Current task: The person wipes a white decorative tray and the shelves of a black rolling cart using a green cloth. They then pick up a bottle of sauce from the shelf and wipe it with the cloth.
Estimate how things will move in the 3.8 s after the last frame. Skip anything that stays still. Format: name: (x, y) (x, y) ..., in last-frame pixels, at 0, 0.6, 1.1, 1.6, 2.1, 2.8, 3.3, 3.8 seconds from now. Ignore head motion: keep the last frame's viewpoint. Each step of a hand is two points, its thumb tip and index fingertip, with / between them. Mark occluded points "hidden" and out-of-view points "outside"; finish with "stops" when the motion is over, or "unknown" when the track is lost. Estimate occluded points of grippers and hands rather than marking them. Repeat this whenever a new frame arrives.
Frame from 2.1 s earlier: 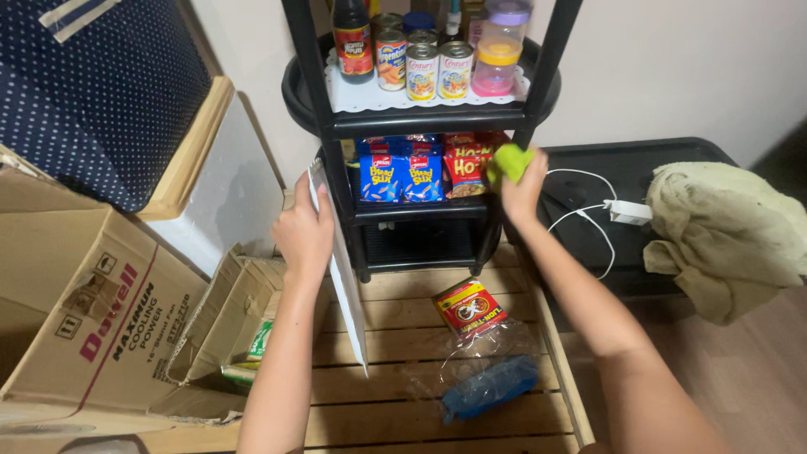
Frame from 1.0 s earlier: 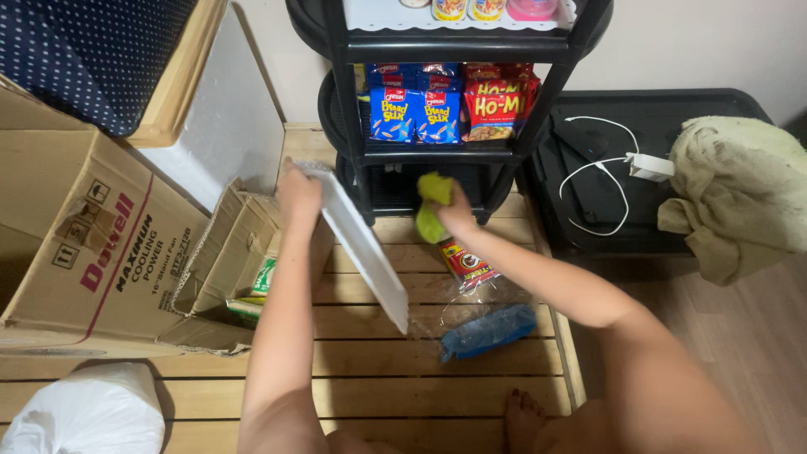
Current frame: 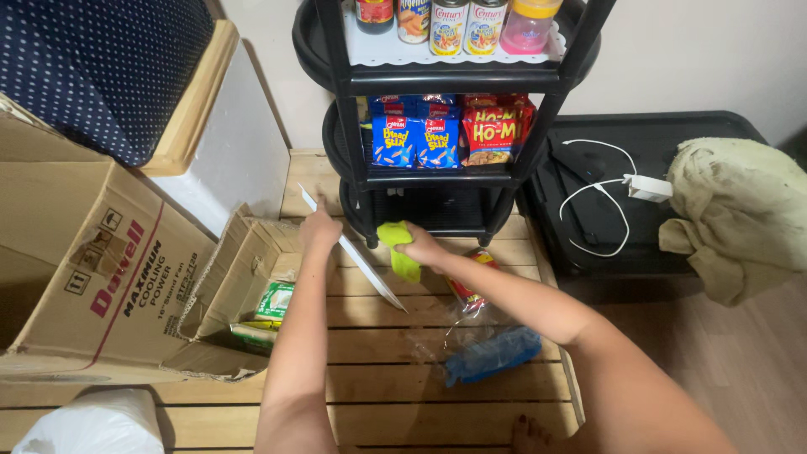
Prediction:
white scalloped tray: (354, 253) (368, 272) stops
green cloth: (398, 248) (417, 164) (468, 67) (453, 26) (450, 28) (458, 40) (512, 72) (406, 151)
dark sauce bottle with red cap: (375, 8) (375, 8) (375, 8) outside outside outside (456, 43) (375, 128)
left hand: (335, 225)/(319, 194) (380, 130)/(386, 110) outside outside outside outside outside (365, 84)/(360, 86)
right hand: (396, 247)/(392, 228) (417, 169)/(417, 143) (465, 68)/(472, 39) (454, 26)/outside (453, 28)/outside (460, 40)/(476, 4) (500, 82)/(518, 42) (413, 191)/(395, 142)

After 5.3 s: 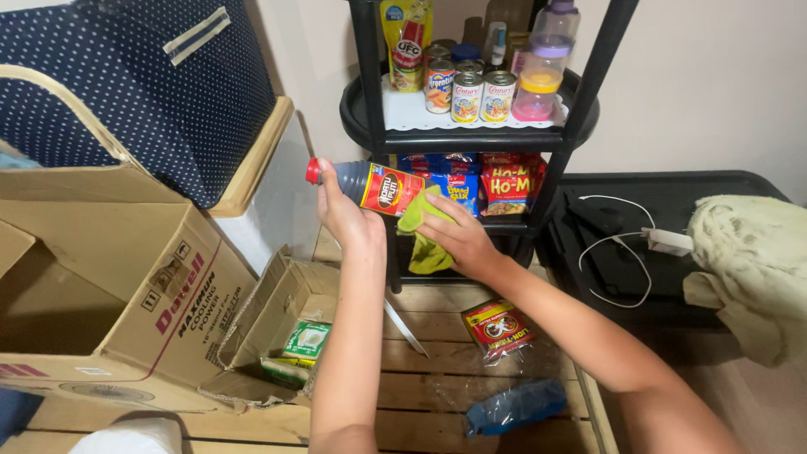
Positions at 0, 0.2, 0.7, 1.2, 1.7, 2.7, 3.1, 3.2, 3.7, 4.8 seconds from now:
green cloth: (426, 230) (430, 222) (438, 211) (442, 225) (454, 238) (442, 230) (442, 232) (444, 236) (444, 240) (455, 218)
dark sauce bottle with red cap: (376, 187) (377, 187) (390, 184) (394, 189) (409, 200) (413, 201) (416, 202) (416, 202) (416, 206) (443, 181)
left hand: (319, 164)/(333, 160) (322, 164)/(335, 160) (341, 161)/(352, 157) (346, 160)/(358, 159) (375, 166)/(379, 159) (394, 170)/(393, 162) (401, 172)/(400, 165) (400, 172)/(400, 165) (399, 172)/(398, 164) (430, 181)/(435, 159)
right hand: (435, 242)/(422, 222) (427, 233)/(426, 196) (430, 205)/(433, 176) (434, 221)/(434, 181) (440, 234)/(432, 193) (429, 227)/(425, 197) (427, 236)/(424, 200) (431, 236)/(426, 200) (434, 237)/(426, 199) (457, 191)/(451, 182)

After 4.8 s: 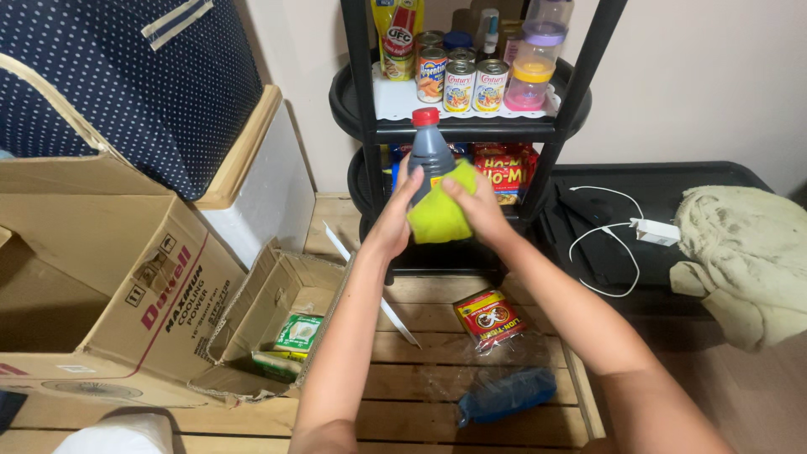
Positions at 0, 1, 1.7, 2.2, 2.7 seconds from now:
green cloth: (444, 208) (470, 213) (468, 209) (469, 194) (460, 210)
dark sauce bottle with red cap: (431, 170) (438, 193) (434, 189) (422, 185) (433, 187)
left hand: (418, 170)/(424, 148) (454, 215)/(425, 163) (452, 210)/(420, 161) (440, 202)/(407, 158) (451, 209)/(420, 157)
right hand: (446, 181)/(440, 172) (457, 197)/(448, 165) (464, 198)/(444, 160) (471, 183)/(474, 173) (446, 198)/(445, 166)

